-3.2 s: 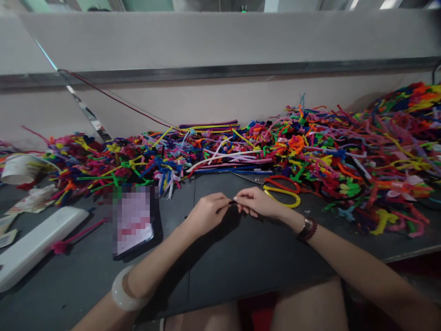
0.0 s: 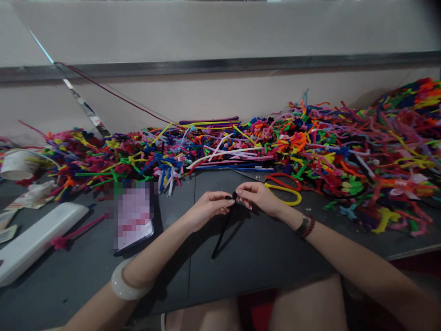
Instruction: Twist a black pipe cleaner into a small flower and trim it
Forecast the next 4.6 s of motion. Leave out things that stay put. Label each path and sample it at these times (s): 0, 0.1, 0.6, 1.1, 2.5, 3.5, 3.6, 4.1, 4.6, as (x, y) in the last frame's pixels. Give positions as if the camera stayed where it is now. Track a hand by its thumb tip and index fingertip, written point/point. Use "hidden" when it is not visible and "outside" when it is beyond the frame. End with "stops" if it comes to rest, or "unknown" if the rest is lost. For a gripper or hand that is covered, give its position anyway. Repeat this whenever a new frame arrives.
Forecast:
left hand: (234, 202)/(235, 201) (232, 199)/(232, 196) (228, 192)/(226, 196) (232, 199)/(231, 198) (233, 197)/(233, 202) (230, 193)/(230, 195) (232, 195)/(232, 196) stops
right hand: (238, 192)/(237, 196) (236, 196)/(235, 198) (240, 194)/(233, 193) (248, 186)/(245, 180) (236, 196)/(240, 201) (237, 194)/(237, 199) (236, 195)/(237, 200) (235, 197)/(235, 200) (235, 201)/(237, 202)

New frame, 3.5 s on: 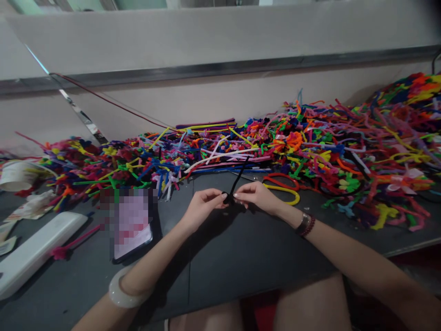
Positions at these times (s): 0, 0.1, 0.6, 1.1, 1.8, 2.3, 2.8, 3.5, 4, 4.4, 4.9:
black pipe cleaner: (229, 198) (229, 199) (229, 198) (230, 198) (229, 196) (233, 206) (232, 202) (237, 208) (237, 208) (235, 205) (234, 203)
left hand: (228, 196)/(228, 198) (229, 197)/(230, 199) (229, 196)/(230, 200) (229, 197)/(231, 201) (230, 200)/(230, 202) (235, 210)/(233, 219) (234, 205)/(232, 214) (236, 212)/(235, 216) (235, 211)/(235, 211) (234, 208)/(231, 209) (234, 207)/(230, 209)
right hand: (234, 196)/(235, 201) (234, 197)/(235, 202) (233, 200)/(233, 202) (233, 203)/(235, 204) (234, 197)/(232, 195) (235, 205)/(234, 205) (239, 198)/(237, 201) (244, 214)/(246, 214) (244, 213)/(245, 213) (241, 205)/(241, 204) (239, 202)/(241, 201)

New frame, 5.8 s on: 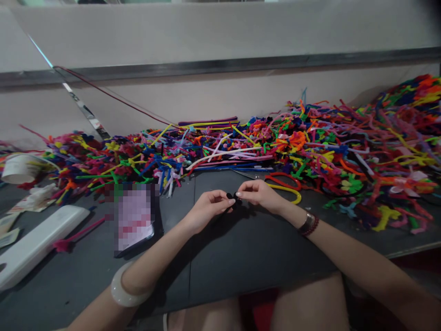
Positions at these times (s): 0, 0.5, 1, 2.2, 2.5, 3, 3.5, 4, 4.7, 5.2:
left hand: (234, 201)/(231, 202) (232, 199)/(234, 201) (230, 207)/(236, 203) (228, 204)/(234, 204) (229, 209)/(234, 207) (228, 203)/(231, 207) (228, 207)/(231, 205) (232, 209)/(228, 217) (233, 204)/(228, 212) (232, 201)/(232, 201)
right hand: (237, 195)/(239, 197) (237, 192)/(239, 198) (237, 202)/(239, 209) (235, 199)/(239, 207) (236, 204)/(241, 209) (235, 200)/(236, 206) (234, 199)/(240, 206) (238, 209)/(235, 211) (234, 195)/(236, 200) (233, 196)/(237, 202)

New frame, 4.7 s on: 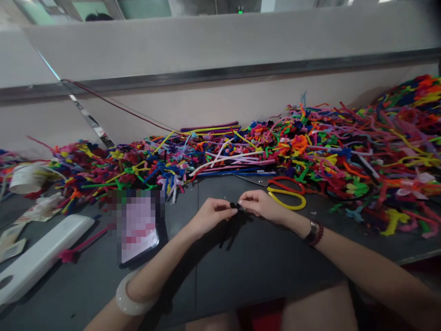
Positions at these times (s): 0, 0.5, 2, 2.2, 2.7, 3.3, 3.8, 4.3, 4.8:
black pipe cleaner: (236, 206) (237, 204) (238, 202) (238, 203) (235, 199) (233, 199) (233, 199) (232, 197) (231, 195)
left hand: (238, 211)/(233, 218) (237, 208)/(236, 207) (235, 207)/(237, 205) (236, 209)/(237, 207) (234, 204)/(235, 201) (233, 202)/(233, 200) (232, 202)/(233, 199) (232, 202)/(234, 200) (231, 198)/(234, 195)
right hand: (239, 201)/(241, 206) (238, 202)/(241, 208) (243, 205)/(238, 207) (241, 207)/(237, 209) (243, 202)/(235, 201) (242, 203)/(235, 196) (241, 202)/(235, 198) (241, 200)/(235, 199) (239, 203)/(230, 192)

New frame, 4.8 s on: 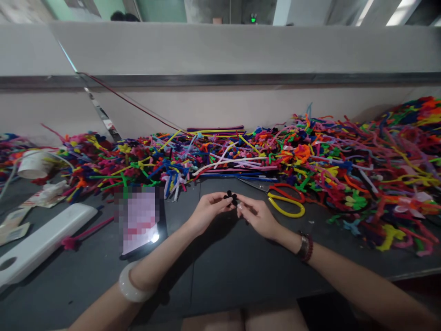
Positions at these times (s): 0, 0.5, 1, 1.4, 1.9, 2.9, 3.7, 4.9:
right hand: (240, 206)/(231, 194) (239, 206)/(230, 195) (240, 206)/(230, 196) (239, 211)/(230, 198) (242, 202)/(236, 201) (237, 210)/(231, 197) (242, 203)/(235, 200) (238, 210)/(231, 197)

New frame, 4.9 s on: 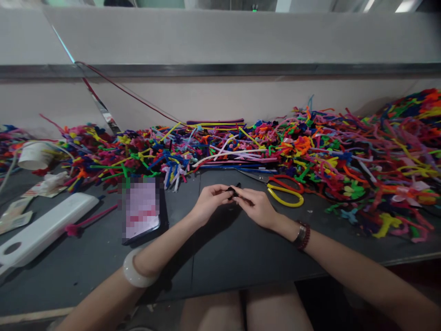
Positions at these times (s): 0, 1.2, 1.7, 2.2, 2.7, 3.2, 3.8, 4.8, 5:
right hand: (238, 199)/(231, 187) (242, 194)/(235, 190) (238, 199)/(231, 187) (243, 190)/(238, 190) (242, 193)/(236, 190) (240, 200)/(231, 188) (242, 193)/(237, 194) stops

